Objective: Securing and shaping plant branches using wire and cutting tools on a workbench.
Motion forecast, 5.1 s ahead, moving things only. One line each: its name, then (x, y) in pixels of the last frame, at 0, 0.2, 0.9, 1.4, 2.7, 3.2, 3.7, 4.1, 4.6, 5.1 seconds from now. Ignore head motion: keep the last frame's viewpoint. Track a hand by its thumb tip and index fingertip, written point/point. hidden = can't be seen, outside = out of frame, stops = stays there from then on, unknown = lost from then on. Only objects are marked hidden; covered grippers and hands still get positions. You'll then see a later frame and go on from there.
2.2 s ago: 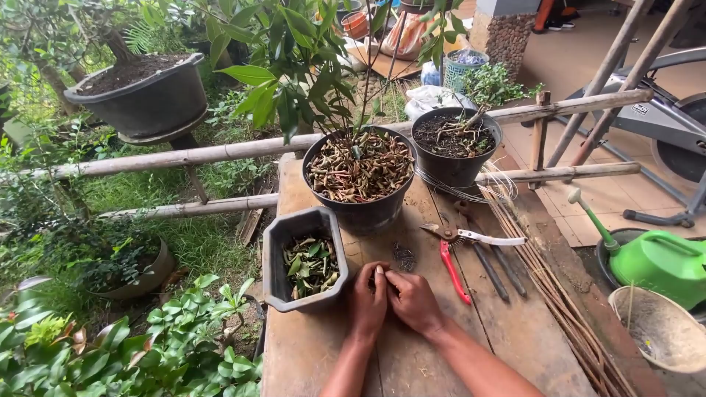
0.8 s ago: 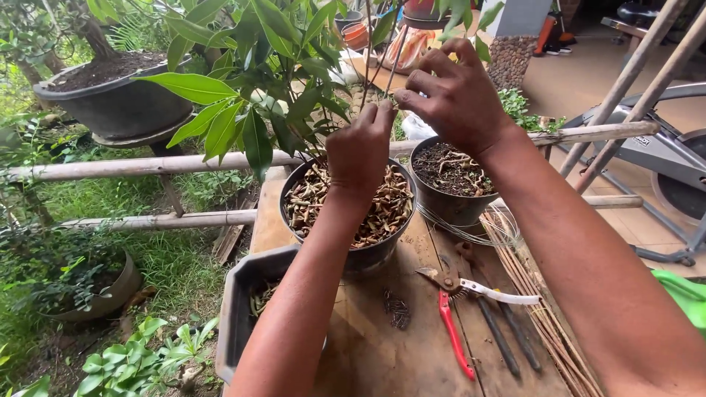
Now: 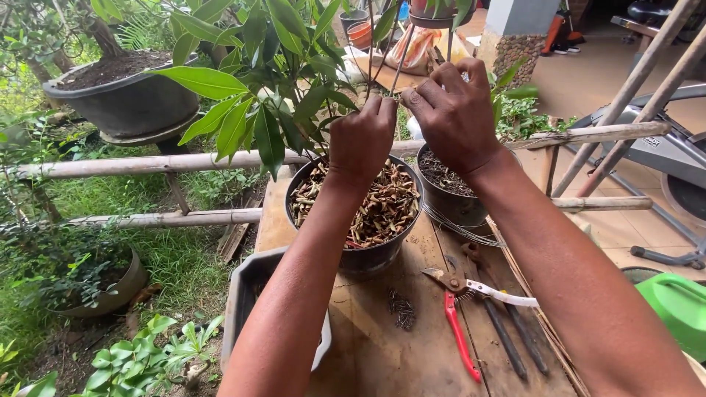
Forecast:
thin leafy side branch: (458, 97) (458, 92) (462, 86) (461, 87) (445, 89) (436, 102) stops
left hand: (388, 99)/(385, 117) (393, 100)/(387, 114) (403, 117)/(387, 97) (389, 104)/(387, 118) (405, 111)/(395, 112) (361, 161)/(380, 164) (277, 286)/(301, 282) (387, 350)/(392, 353) (390, 354)/(396, 356) (388, 349)/(397, 347)
right hand: (407, 87)/(406, 86) (405, 98)/(407, 89) (417, 107)/(423, 85) (423, 83)/(419, 95) (432, 65)/(434, 64) (553, 41)/(553, 23) (555, 229)/(546, 212) (390, 320)/(385, 305) (394, 325)/(388, 313) (401, 310)/(395, 296)

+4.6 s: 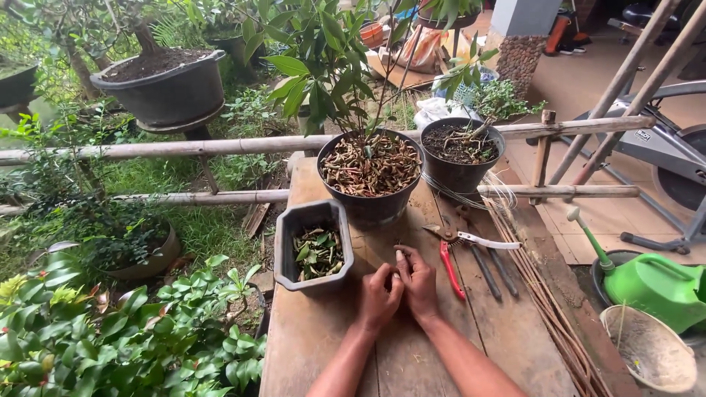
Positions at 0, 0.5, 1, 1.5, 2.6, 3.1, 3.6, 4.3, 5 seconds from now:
right hand: (399, 255)/(395, 249) (405, 240)/(400, 232) (409, 99)/(408, 98) (390, 96)/(389, 100) (409, 84)/(403, 90) (404, 87)/(407, 90) (411, 88)/(416, 82) (401, 224)/(398, 219) (402, 268)/(396, 261)

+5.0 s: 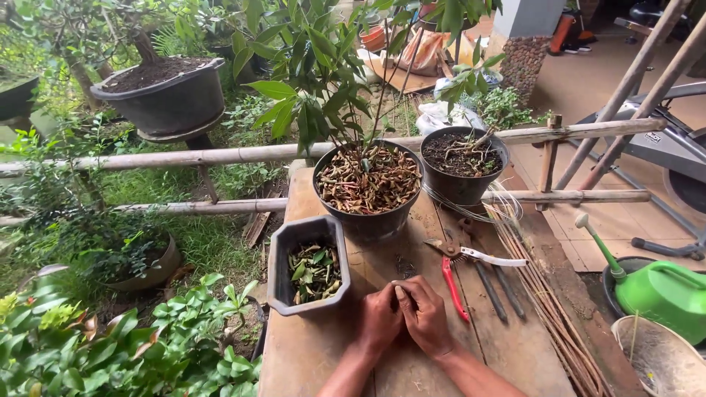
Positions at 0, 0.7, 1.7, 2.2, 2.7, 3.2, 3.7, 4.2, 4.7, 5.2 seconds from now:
small dark wire clip: hidden hidden hidden hidden hidden hidden hidden (418, 273) (407, 280) (401, 284)
left hand: (402, 293)/(405, 291) (400, 292)/(402, 291) (404, 290)/(401, 300) (373, 280)/(381, 265) (379, 285)/(386, 272) (382, 284)/(391, 278) (385, 286)/(394, 279) (393, 289)/(403, 281) (399, 280)/(405, 277) (397, 278)/(399, 276)
right hand: (399, 291)/(393, 283) (398, 291)/(393, 282) (397, 285)/(390, 283) (489, 259)/(495, 250) (402, 285)/(405, 269) (411, 281)/(412, 278) (407, 279)/(409, 276) (418, 271)/(419, 257) (415, 272)/(421, 259) (403, 276)/(400, 272)

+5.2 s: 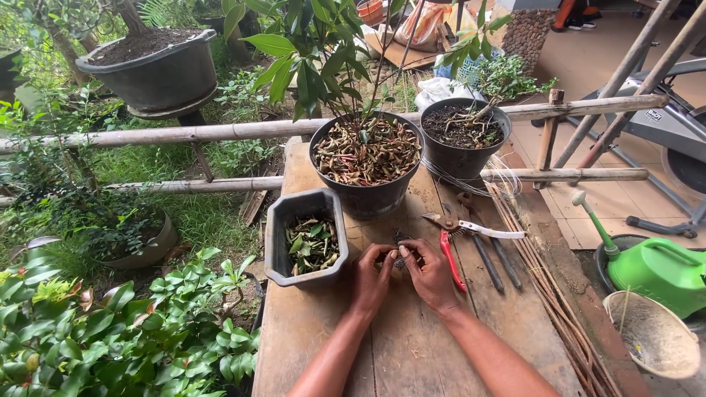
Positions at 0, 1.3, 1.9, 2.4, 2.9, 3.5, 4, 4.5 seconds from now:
thin leafy side branch: (430, 61) (430, 61) (430, 61) (429, 52) (435, 55) (435, 71) (439, 60) (437, 74)
small dark wire clip: (399, 256) (403, 255) (420, 126) (388, 76) (386, 71) (387, 76) (387, 71) (385, 77)
left hand: (395, 250)/(397, 248) (400, 255)/(400, 253) (399, 185)/(398, 176) (374, 102)/(355, 108) (388, 70)/(382, 73) (389, 74)/(388, 80) stops
right hand: (401, 248)/(399, 244) (408, 242)/(406, 240) (417, 129)/(424, 119) (385, 84)/(392, 70) (393, 69)/(396, 72) (391, 79)/(395, 84) (395, 73)/(396, 74) (397, 74)/(399, 84)

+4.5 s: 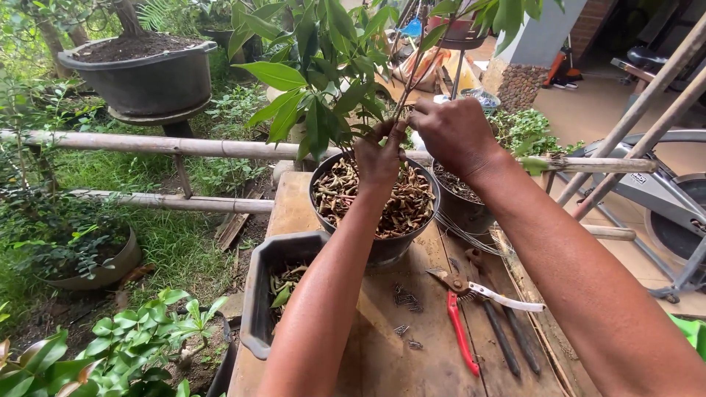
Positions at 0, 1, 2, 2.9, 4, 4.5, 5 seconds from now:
small dark wire clip: hidden hidden hidden hidden (398, 324) (414, 321) (408, 322)
left hand: (406, 120)/(403, 121) (404, 118)/(402, 114) (356, 239)/(367, 230) (377, 323)/(386, 317) (390, 321)/(398, 310) (406, 324)/(408, 321) (399, 319)/(399, 318)
right hand: (419, 118)/(420, 128) (459, 139)/(457, 107) (571, 203)/(549, 206) (401, 341)/(392, 326) (403, 324)/(406, 325) (424, 312)/(418, 315) (418, 313)/(413, 322)

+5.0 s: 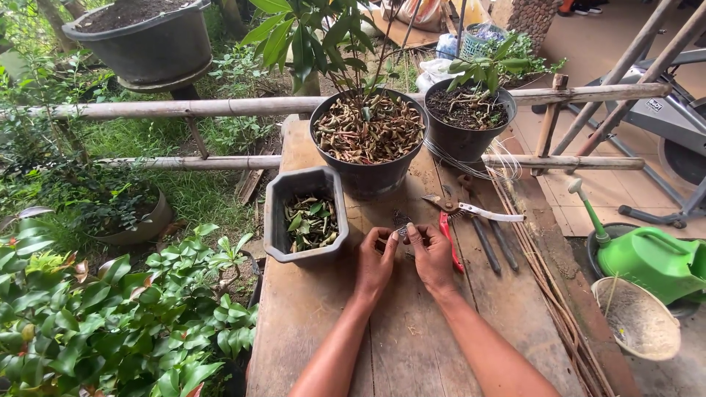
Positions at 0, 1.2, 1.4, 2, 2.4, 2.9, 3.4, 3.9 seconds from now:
right hand: (409, 225)/(406, 233) (397, 240)/(386, 232) (397, 236)/(393, 227) (406, 231)/(403, 226) (406, 230)/(403, 232) (414, 226)/(407, 231) (401, 234)/(397, 235) (419, 223)/(416, 227)

